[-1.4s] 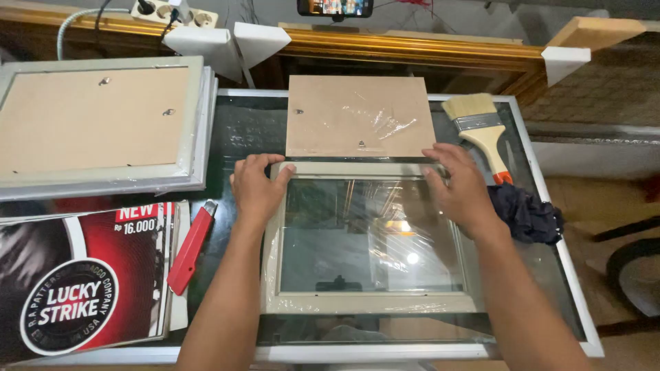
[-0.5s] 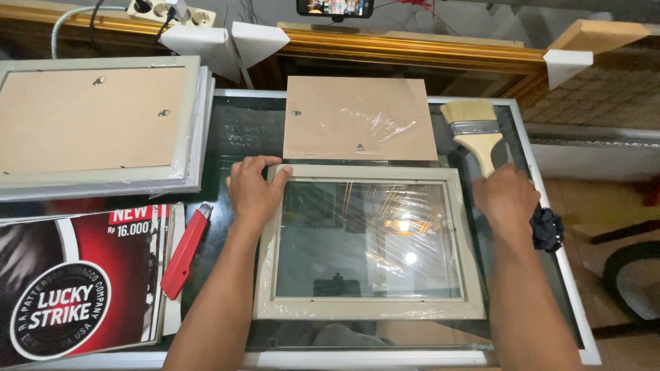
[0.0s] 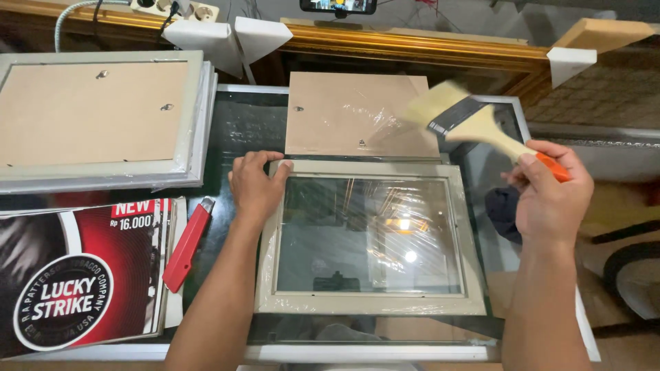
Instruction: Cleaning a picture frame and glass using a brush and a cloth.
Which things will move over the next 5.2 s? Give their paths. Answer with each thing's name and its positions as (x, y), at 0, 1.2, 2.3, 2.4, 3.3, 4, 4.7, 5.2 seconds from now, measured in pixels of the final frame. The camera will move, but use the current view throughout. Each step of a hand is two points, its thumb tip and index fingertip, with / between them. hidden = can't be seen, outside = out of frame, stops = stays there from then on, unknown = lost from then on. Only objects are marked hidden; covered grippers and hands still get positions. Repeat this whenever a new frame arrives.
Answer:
wide paintbrush with orange-tipped wooden handle: (480, 126) (492, 187) (397, 246) (324, 268) (445, 213) (388, 203) (344, 229) (318, 195)
right hand: (529, 158)/(536, 145) (492, 190)/(494, 177) (397, 254)/(397, 225) (325, 277)/(319, 253) (438, 214)/(433, 196) (381, 215)/(374, 194) (340, 246)/(328, 223) (320, 210)/(308, 190)

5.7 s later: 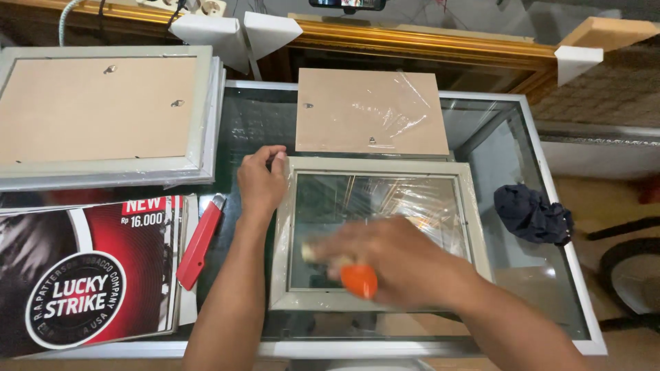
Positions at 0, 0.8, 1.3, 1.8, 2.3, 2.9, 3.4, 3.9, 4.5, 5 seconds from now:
wide paintbrush with orange-tipped wooden handle: (332, 262) (352, 176) (475, 188) (336, 224) (526, 227) (466, 257) (479, 252) (459, 230) (405, 192) (396, 214)
left hand: (280, 159)/(281, 151) (271, 154)/(277, 148) (294, 163)/(289, 158) stops
right hand: (345, 274)/(319, 261) (344, 169)/(344, 155) (466, 184)/(465, 165) (321, 226)/(321, 205) (524, 224)/(515, 213) (466, 259)/(453, 241) (496, 263)/(481, 251) (460, 242)/(448, 222) (400, 209)/(390, 189) (400, 232)/(383, 208)

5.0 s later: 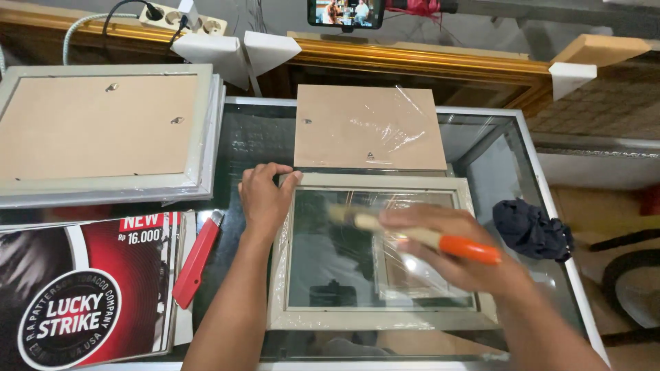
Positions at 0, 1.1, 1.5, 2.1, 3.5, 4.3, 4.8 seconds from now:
wide paintbrush with orange-tipped wooden handle: (397, 229) (302, 328) (348, 263) (537, 279) (348, 215) (389, 216) (506, 205)
left hand: (297, 176)/(289, 175) (265, 169)/(266, 156) (286, 175)/(285, 172) (289, 176)/(288, 174) (300, 179)/(292, 173) stops
right hand: (402, 247)/(384, 224) (310, 365)/(286, 351) (348, 264)/(345, 248) (533, 282)/(529, 273) (341, 216)/(339, 200) (418, 231)/(417, 200) (545, 207)/(536, 199)

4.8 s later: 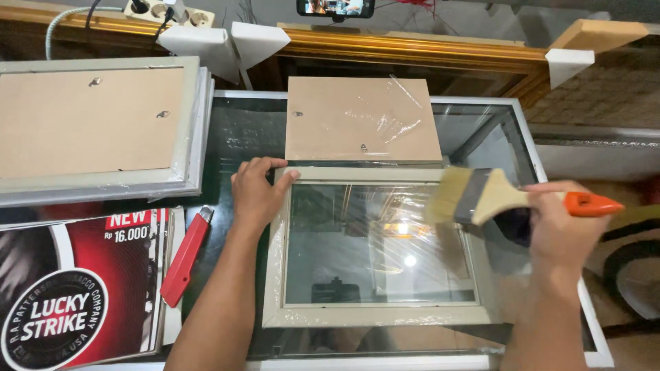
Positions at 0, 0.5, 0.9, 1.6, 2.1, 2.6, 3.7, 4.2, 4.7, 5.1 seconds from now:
wide paintbrush with orange-tipped wooden handle: (503, 197) (467, 185) (476, 259) (432, 193) (457, 320) (368, 203) (503, 193) (410, 232) (384, 165) (255, 157)
left hand: (294, 176)/(284, 168) (293, 177)/(284, 164) (298, 185)/(288, 168) (300, 187)/(288, 172) (299, 185)/(288, 171) (295, 176)/(288, 169) (297, 174)/(289, 167) (389, 245)/(424, 199) (393, 158)/(396, 147) (264, 153)/(270, 142)
right hand: (542, 198)/(533, 191) (467, 212)/(470, 192) (511, 283)/(494, 264) (420, 226)/(418, 201) (491, 330)/(465, 317) (403, 216)/(392, 200) (558, 197)/(549, 189) (398, 258)/(420, 241) (438, 194)/(437, 175) (438, 191)/(440, 172)

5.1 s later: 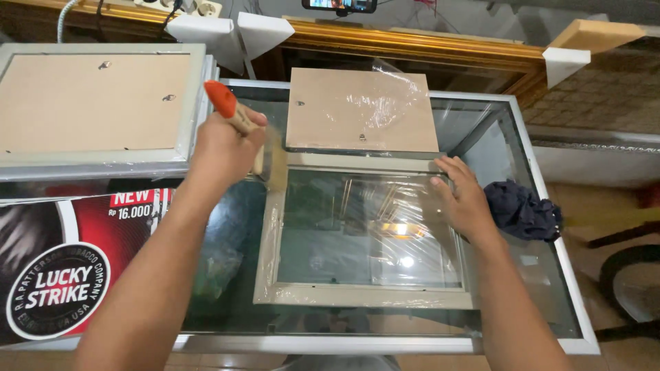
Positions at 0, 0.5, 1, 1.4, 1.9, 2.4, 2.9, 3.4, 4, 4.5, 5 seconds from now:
wide paintbrush with orange-tipped wooden handle: (253, 139) (414, 194) (237, 151) (280, 82) (402, 204) (301, 209) (298, 259) (279, 218) (314, 196) (362, 217) (358, 225)
left hand: (262, 136)/(268, 126) (424, 191)/(427, 179) (255, 145)/(261, 132) (284, 98)/(293, 90) (412, 198)/(413, 185) (312, 215)/(322, 196) (305, 257)/(309, 247) (287, 225)/(285, 222) (312, 199)/(329, 199) (351, 227)/(384, 215) (357, 231)/(378, 229)
right hand: (433, 181)/(435, 163) (464, 164)/(450, 147) (444, 173)/(440, 156) (444, 175)/(444, 158) (463, 164)/(447, 151) (452, 166)/(444, 151) (454, 169)/(449, 155) (449, 171)/(445, 154) stops

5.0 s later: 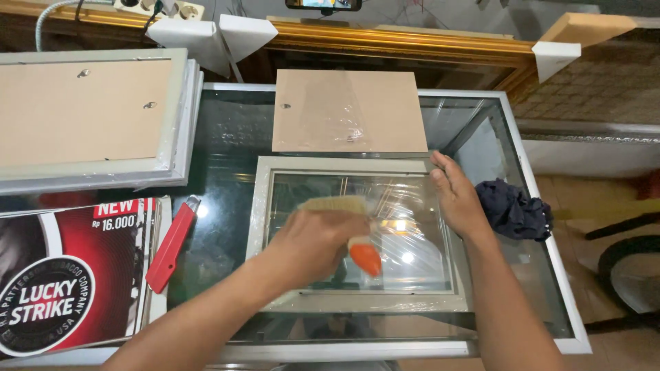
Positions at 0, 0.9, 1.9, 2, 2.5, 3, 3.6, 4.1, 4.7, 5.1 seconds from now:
wide paintbrush with orange-tipped wooden handle: (345, 229) (371, 227) (426, 303) (437, 302) (449, 194) (446, 273) (198, 280) (419, 232) (243, 226) (417, 187)
left hand: (344, 235)/(365, 233) (379, 237)/(392, 231) (404, 297)/(430, 298) (428, 320)/(431, 306) (447, 198)/(462, 198) (448, 283)/(457, 265) (205, 274)/(207, 263) (425, 229)/(424, 216) (249, 226)/(255, 208) (423, 187)/(426, 176)
right hand: (435, 172)/(433, 155) (432, 172)/(431, 155) (448, 168)/(438, 155) (456, 164)/(440, 153) (517, 151)/(476, 136) (469, 161)/(450, 150) (448, 168)/(440, 154) (483, 159)/(451, 142) (462, 165)/(445, 149) (477, 159)/(450, 143)

